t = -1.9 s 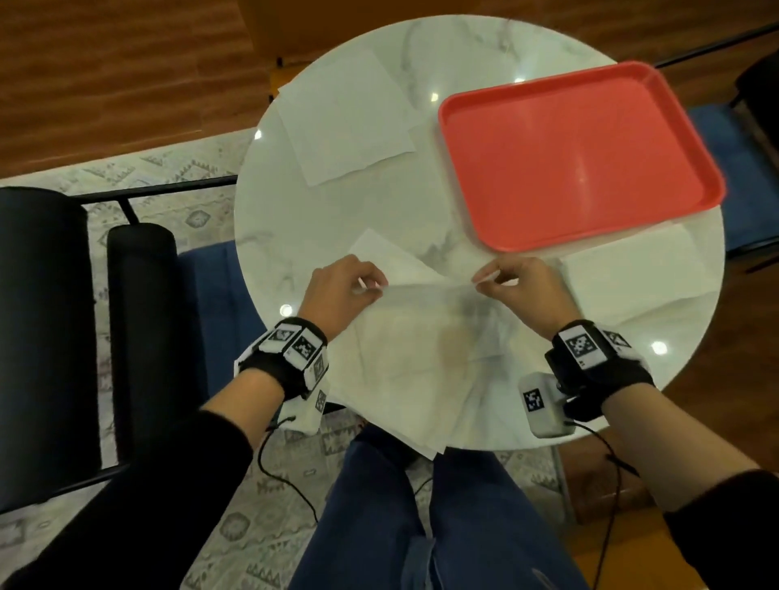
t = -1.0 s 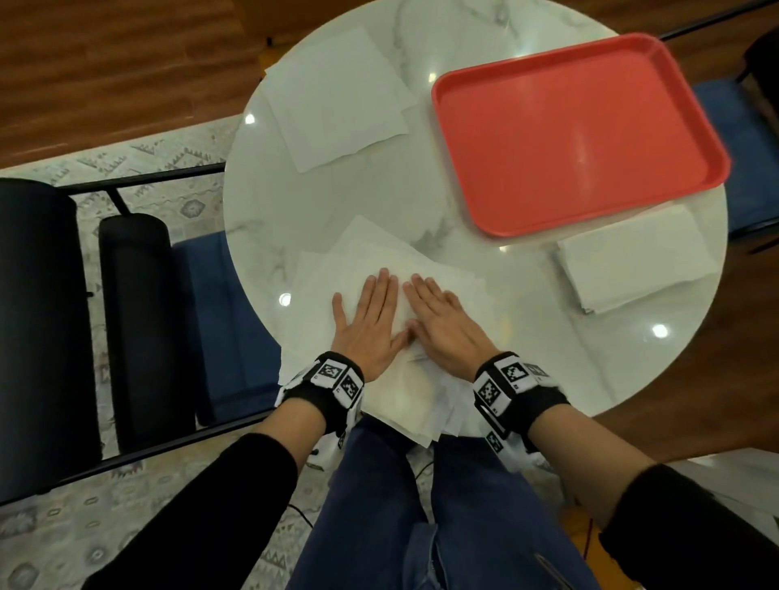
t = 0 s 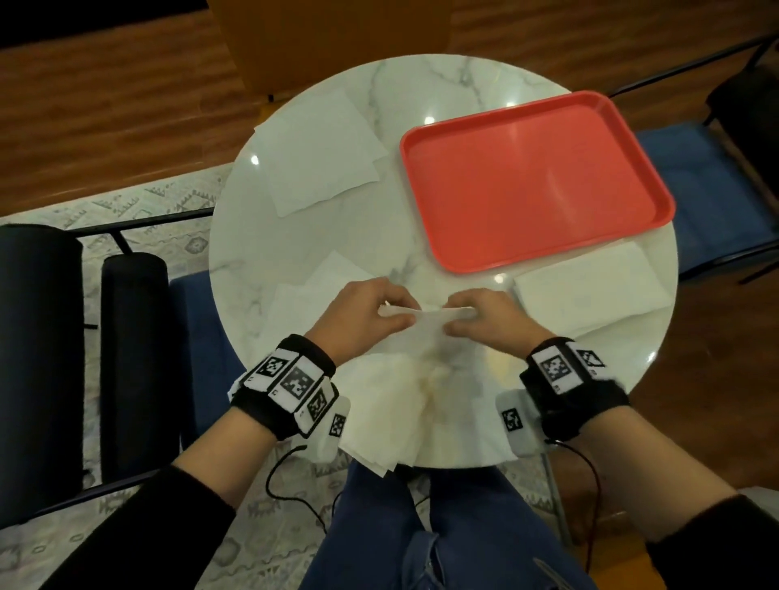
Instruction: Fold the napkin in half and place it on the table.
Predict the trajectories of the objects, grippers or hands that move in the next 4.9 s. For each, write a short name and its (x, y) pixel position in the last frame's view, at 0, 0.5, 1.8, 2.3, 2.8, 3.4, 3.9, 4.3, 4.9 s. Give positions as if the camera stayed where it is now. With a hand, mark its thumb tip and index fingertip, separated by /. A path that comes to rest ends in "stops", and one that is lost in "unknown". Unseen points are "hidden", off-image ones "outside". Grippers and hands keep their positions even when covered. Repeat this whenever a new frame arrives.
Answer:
white paper napkin: (426, 326) (574, 295) stops
white paper napkin: hidden (400, 379) (345, 367) (340, 362) (345, 359) (350, 338) (354, 299) (366, 331) (376, 337)
left hand: (415, 314)/(419, 310) (397, 316)/(400, 308) (228, 526)/(234, 527) (213, 523)/(219, 524) (219, 464)/(223, 454) (335, 285)/(336, 282) (326, 290)/(322, 290) (330, 292)/(326, 293) (317, 357)/(338, 348)
right hand: (445, 327)/(441, 313) (631, 273)/(621, 274) (385, 322)/(404, 302) (392, 313)/(405, 305) (392, 300)/(398, 299) (409, 297)/(420, 278) (395, 274)/(404, 272) (419, 284)/(416, 284) (441, 362)/(423, 356)

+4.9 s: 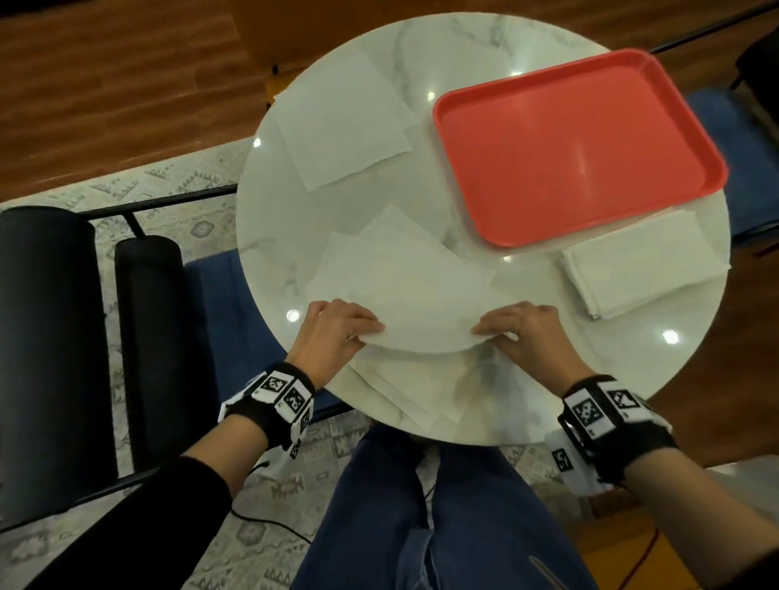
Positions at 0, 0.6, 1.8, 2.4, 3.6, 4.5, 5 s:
white paper napkin: (426, 314) (421, 327) (594, 267) (636, 265) (649, 257) stops
white paper napkin: hidden hidden (410, 330) (410, 330) (396, 331) (411, 327) (427, 291)
left hand: (361, 337)/(382, 327) (412, 333)/(401, 292) (455, 286)/(462, 282) (273, 465)/(275, 462) (280, 530)/(285, 528) (385, 280)/(389, 277) (362, 260)/(367, 256)
right hand: (491, 339)/(473, 333) (419, 333)/(418, 298) (659, 247)/(652, 246) (696, 240)/(692, 245) (386, 268)/(382, 270) (425, 271)/(423, 255) (468, 249)/(465, 247)

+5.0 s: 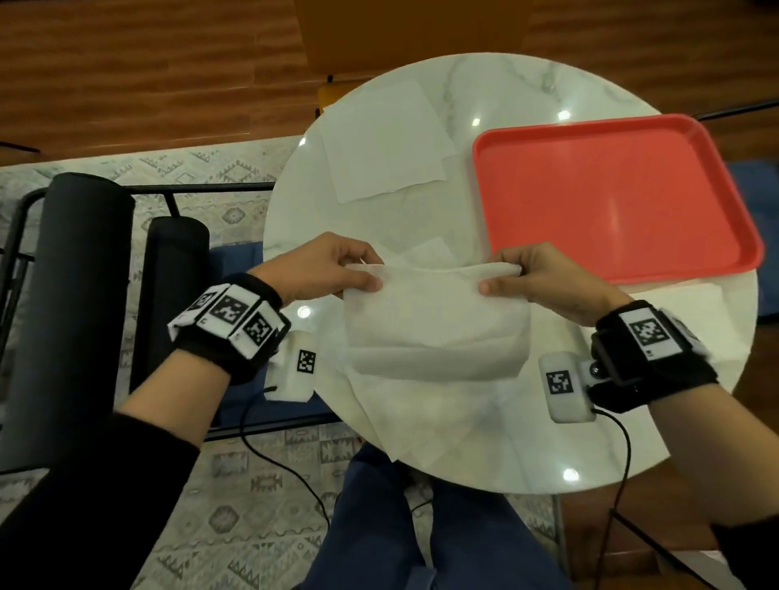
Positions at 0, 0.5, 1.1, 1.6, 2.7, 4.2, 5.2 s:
white paper napkin: (436, 322) (435, 347) (441, 355) (430, 360) (511, 322) (664, 330) (664, 330)
white paper napkin: hidden hidden hidden hidden hidden (433, 348) (415, 326)
left hand: (378, 282)/(383, 279) (380, 292)/(387, 286) (395, 367)/(397, 346) (424, 365)/(410, 319) (482, 291)/(489, 285) (300, 506)/(308, 502) (372, 311)/(363, 257)
right hand: (483, 290)/(481, 286) (489, 291)/(486, 289) (533, 360)/(492, 350) (446, 363)/(451, 326) (588, 310)/(583, 310) (475, 307)/(462, 292) (464, 279)/(472, 274)

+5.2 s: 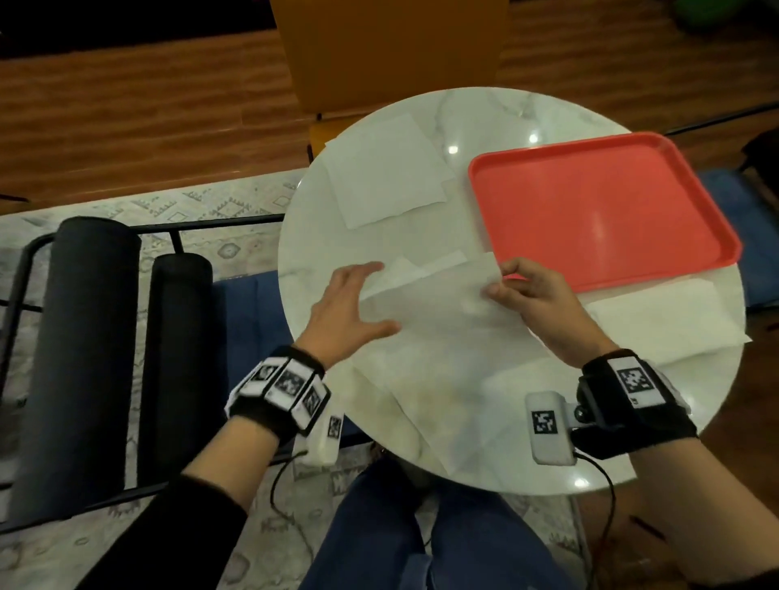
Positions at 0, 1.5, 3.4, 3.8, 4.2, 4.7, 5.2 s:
white paper napkin: (444, 335) (446, 360) (635, 341) (644, 336) (654, 332) (667, 325) (667, 325)
left hand: (399, 325)/(385, 275) (444, 370)/(445, 331) (433, 372)/(437, 367) unknown
right hand: (485, 287)/(492, 282) (453, 364)/(452, 331) (746, 306)/(743, 304) unknown

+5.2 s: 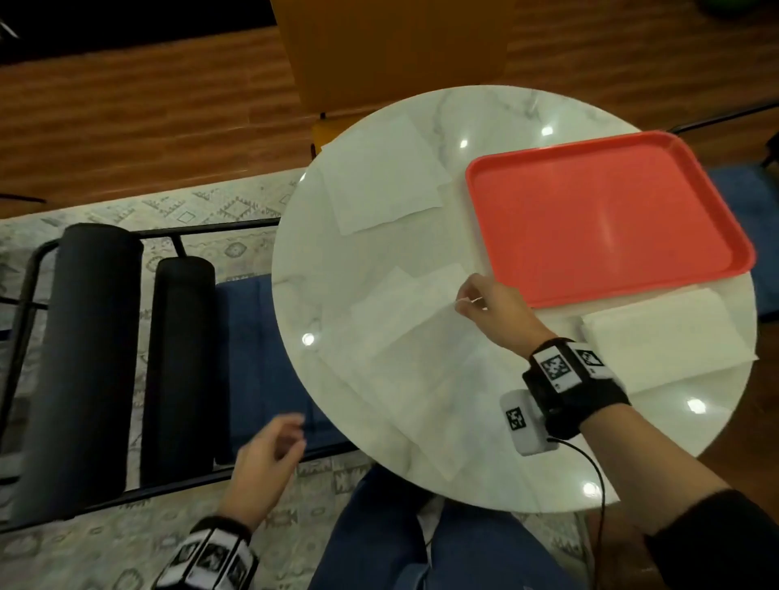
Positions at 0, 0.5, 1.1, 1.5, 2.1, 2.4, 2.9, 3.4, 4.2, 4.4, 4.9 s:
white paper napkin: (426, 365) (448, 365) (436, 360) (441, 365) (433, 378) (438, 380) (443, 380) (507, 320) (654, 340) (646, 337) (667, 338)
left hand: (306, 443)/(306, 422) (404, 322)/(401, 319) (398, 307)/(403, 302) (389, 377)/(399, 372) (428, 374)/(422, 333) (427, 382)/(420, 336) (425, 357)/(422, 337) (492, 298)/(493, 297) (364, 413)/(368, 410) (337, 456)/(338, 452) (327, 518)/(332, 517)
right hand: (460, 301)/(460, 302) (511, 310)/(506, 314) (504, 311)/(501, 308) (503, 388)/(497, 385) (453, 378)/(447, 339) (457, 383)/(463, 346) (470, 379)/(479, 339) (572, 318)/(575, 322) (727, 321)/(726, 324) (721, 319)/(713, 318) (589, 306)/(571, 296)

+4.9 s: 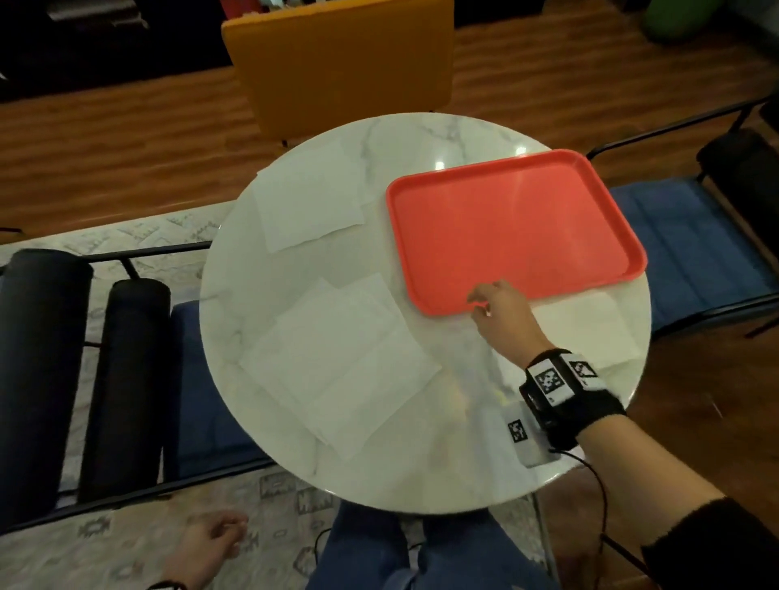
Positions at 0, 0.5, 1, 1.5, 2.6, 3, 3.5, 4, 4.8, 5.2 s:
white paper napkin: (351, 365) (351, 365) (339, 368) (308, 350) (360, 349) (366, 369) (361, 366) (377, 366) (439, 340) (550, 338)
left hand: (239, 528)/(244, 527) (191, 562)/(197, 563) (183, 536)/(191, 533) (259, 351)/(252, 290) (315, 310)/(320, 304) (316, 391)/(330, 374) (353, 376)/(345, 336) (344, 357)/(342, 329) (400, 336)/(396, 320) (308, 406)/(314, 397)
right hand: (478, 310)/(464, 302) (369, 331)/(382, 307) (374, 313)/(377, 313) (337, 307)/(345, 308) (386, 315)/(390, 310) (426, 378)/(406, 376) (361, 372)/(362, 336) (400, 369)/(413, 337) (497, 326)/(495, 322) (603, 319)/(594, 324)

